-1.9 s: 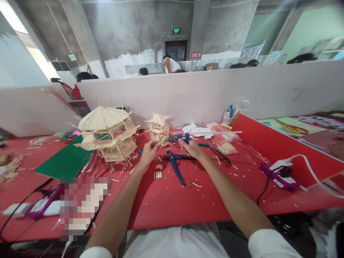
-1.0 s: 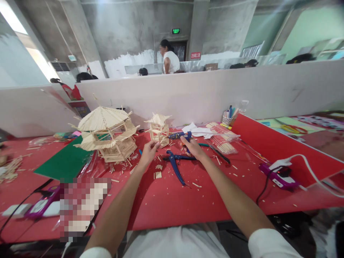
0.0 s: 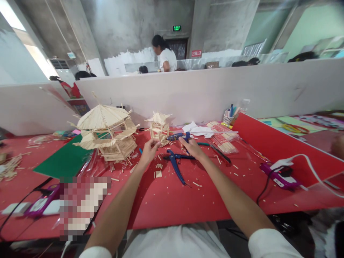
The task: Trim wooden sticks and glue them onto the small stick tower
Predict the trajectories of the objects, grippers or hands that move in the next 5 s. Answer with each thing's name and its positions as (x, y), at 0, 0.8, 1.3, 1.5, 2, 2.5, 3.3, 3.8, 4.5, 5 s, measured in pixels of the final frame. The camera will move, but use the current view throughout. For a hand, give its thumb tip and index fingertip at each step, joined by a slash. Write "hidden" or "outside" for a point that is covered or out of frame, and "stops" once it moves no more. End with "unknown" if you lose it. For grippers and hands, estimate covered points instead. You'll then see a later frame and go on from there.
short wooden stick: (161, 141) (162, 141) (162, 140) (162, 140) (162, 141) (162, 142) (160, 142) (157, 136) stops
left hand: (162, 142)/(160, 145) (162, 143)/(160, 145) (161, 143)/(160, 145) (161, 143)/(159, 145) (162, 143)/(159, 144) (163, 143)/(160, 145) (159, 143)/(160, 142) (158, 136)/(156, 138) (159, 135)/(158, 138) (160, 135)/(160, 139)
right hand: (180, 138)/(183, 147) (179, 138)/(183, 147) (179, 138)/(183, 148) (179, 138)/(183, 148) (179, 138)/(183, 148) (180, 138)/(182, 147) (183, 141)/(185, 145) (184, 146)/(189, 149) (185, 153)/(188, 155) (186, 154)/(188, 156)

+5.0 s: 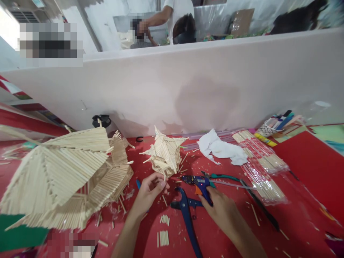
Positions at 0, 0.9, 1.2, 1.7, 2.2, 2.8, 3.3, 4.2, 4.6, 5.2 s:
blue hot glue gun: (200, 183) (200, 197) (201, 219) stops
left hand: (166, 182)/(165, 183) (167, 183)/(167, 180) (168, 185)/(168, 181) (165, 184)/(164, 180) (162, 180)/(162, 177) (161, 179)/(163, 175) (162, 179)/(163, 174) (163, 182)/(166, 180) stops
right hand: (202, 196)/(204, 194) (202, 189)/(204, 185) (189, 171)/(184, 162) (181, 168)/(176, 165) (179, 167)/(176, 165) (179, 168)/(175, 165) (179, 168)/(175, 165) (180, 168)/(175, 164) (180, 168)/(175, 164) (186, 167)/(186, 163)

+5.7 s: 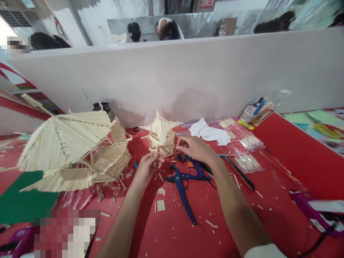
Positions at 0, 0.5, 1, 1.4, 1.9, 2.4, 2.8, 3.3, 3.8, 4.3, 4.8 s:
left hand: (159, 154)/(162, 155) (159, 154)/(162, 155) (158, 153)/(162, 154) (159, 154)/(163, 155) (159, 153)/(163, 155) (158, 153)/(163, 155) (156, 153)/(161, 155) (159, 154)/(161, 155) (161, 157)/(162, 155) (167, 159)/(165, 160) (165, 158)/(163, 158)
right hand: (178, 148)/(179, 148) (176, 165)/(177, 167) (164, 181)/(165, 182) (160, 191)/(160, 188) (158, 188)/(157, 190) (163, 188)/(166, 187) (171, 179)/(173, 180) (170, 161)/(166, 161) (165, 153)/(166, 154) (167, 156)/(166, 157) (166, 158)/(167, 160)

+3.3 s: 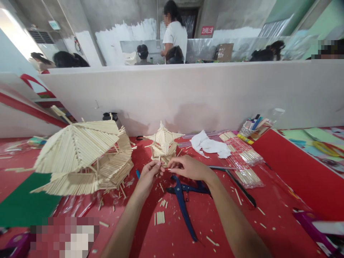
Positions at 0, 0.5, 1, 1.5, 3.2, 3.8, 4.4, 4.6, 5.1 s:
blue-handled cutter: (180, 196) (180, 196) (180, 196) (180, 196) hidden (178, 196) (180, 187) (176, 189) (180, 181)
short wooden stick: (160, 160) (159, 160) (163, 166) (163, 165) (159, 161) (159, 160) (159, 164) (162, 169) (171, 172)
left hand: (162, 163)/(164, 165) (163, 166)/(164, 165) (169, 169)/(166, 169) (167, 167)/(165, 168) (161, 163)/(160, 170) (162, 165)/(161, 170) (163, 172)/(159, 172) (165, 173)/(163, 176) (172, 172)/(171, 177)
right hand: (172, 171)/(168, 171) (168, 163)/(168, 164) (169, 166)/(168, 167) (168, 167)/(168, 169) unknown

